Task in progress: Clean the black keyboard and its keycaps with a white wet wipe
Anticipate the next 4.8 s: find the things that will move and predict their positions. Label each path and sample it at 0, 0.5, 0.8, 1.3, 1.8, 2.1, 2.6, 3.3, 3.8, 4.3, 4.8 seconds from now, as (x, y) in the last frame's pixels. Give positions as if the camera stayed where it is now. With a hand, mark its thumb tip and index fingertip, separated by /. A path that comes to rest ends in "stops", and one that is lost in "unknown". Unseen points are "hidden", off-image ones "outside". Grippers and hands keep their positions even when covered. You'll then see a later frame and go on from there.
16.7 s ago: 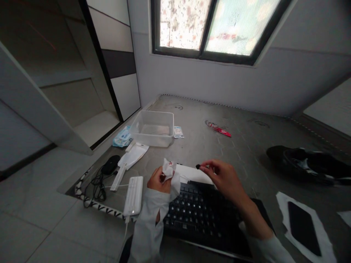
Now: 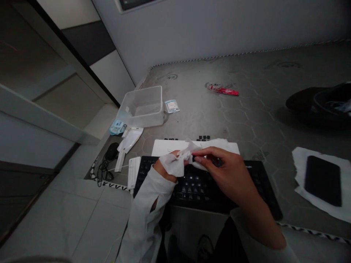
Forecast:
white wet wipe: (178, 161) (185, 167) (192, 173) (185, 160) (181, 159) (180, 159) (179, 159) (181, 167) stops
right hand: (197, 157)/(192, 156) (199, 155)/(200, 152) (201, 156)/(202, 156) (198, 159)/(189, 155) (189, 161)/(183, 152) (186, 167)/(181, 157) (187, 170)/(176, 154) (195, 165)/(184, 165) (194, 165)/(183, 165) (195, 165)/(182, 160) (194, 165)/(182, 159)

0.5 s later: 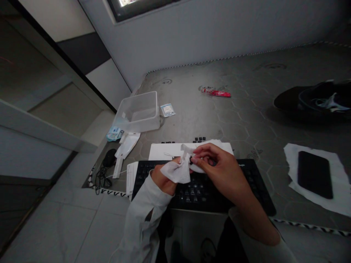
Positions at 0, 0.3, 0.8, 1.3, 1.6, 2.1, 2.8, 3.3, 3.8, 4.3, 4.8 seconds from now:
white wet wipe: (179, 169) (184, 174) (178, 162) (175, 161) (174, 162) (173, 161) (174, 169) (174, 169) (175, 169) stops
right hand: (191, 157)/(193, 153) (194, 157)/(194, 157) (190, 161)/(181, 157) (182, 163)/(176, 155) (180, 169)/(175, 159) (181, 172)/(170, 157) (188, 166)/(177, 167) (187, 166)/(176, 167) (188, 167)/(176, 163) stops

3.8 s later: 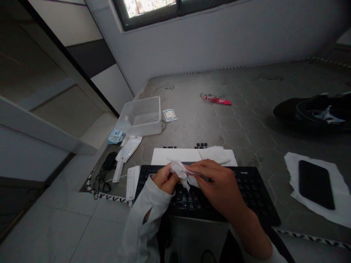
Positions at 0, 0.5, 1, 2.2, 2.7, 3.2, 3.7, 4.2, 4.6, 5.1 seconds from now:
white wet wipe: (182, 174) (182, 173) (183, 173) (181, 179) (187, 182) (184, 177) stops
left hand: (187, 173)/(189, 170) (187, 171)/(188, 169) (186, 171)/(187, 168) (191, 184)/(186, 177) (195, 188)/(190, 178) (192, 182)/(187, 179) (192, 183)/(187, 176) (189, 181)/(187, 171) (188, 180)/(184, 168) (188, 179)/(183, 168)
right hand: (194, 172)/(183, 168) (194, 172)/(182, 167) (193, 171)/(182, 167) (187, 177)/(184, 177) (189, 171)/(186, 174) (187, 170)/(183, 171) (187, 182)/(183, 176) (185, 179)/(182, 171) (185, 177)/(181, 168) (185, 178)/(180, 168)

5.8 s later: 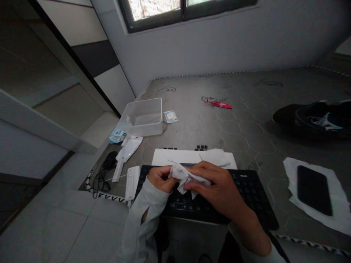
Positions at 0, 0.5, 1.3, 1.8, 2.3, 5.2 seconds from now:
white wet wipe: (183, 177) (184, 178) (186, 179) (182, 175) (181, 176) (157, 165)
left hand: (189, 178)/(186, 170) (189, 177)/(187, 171) (192, 183)/(189, 173) (189, 175)/(186, 167) (189, 176)/(186, 169) (155, 166)/(155, 165)
right hand: (185, 186)/(182, 173) (185, 180)/(182, 174) (189, 171)/(187, 172) (192, 172)/(188, 169) (188, 179)/(185, 166) (186, 197)/(185, 200)

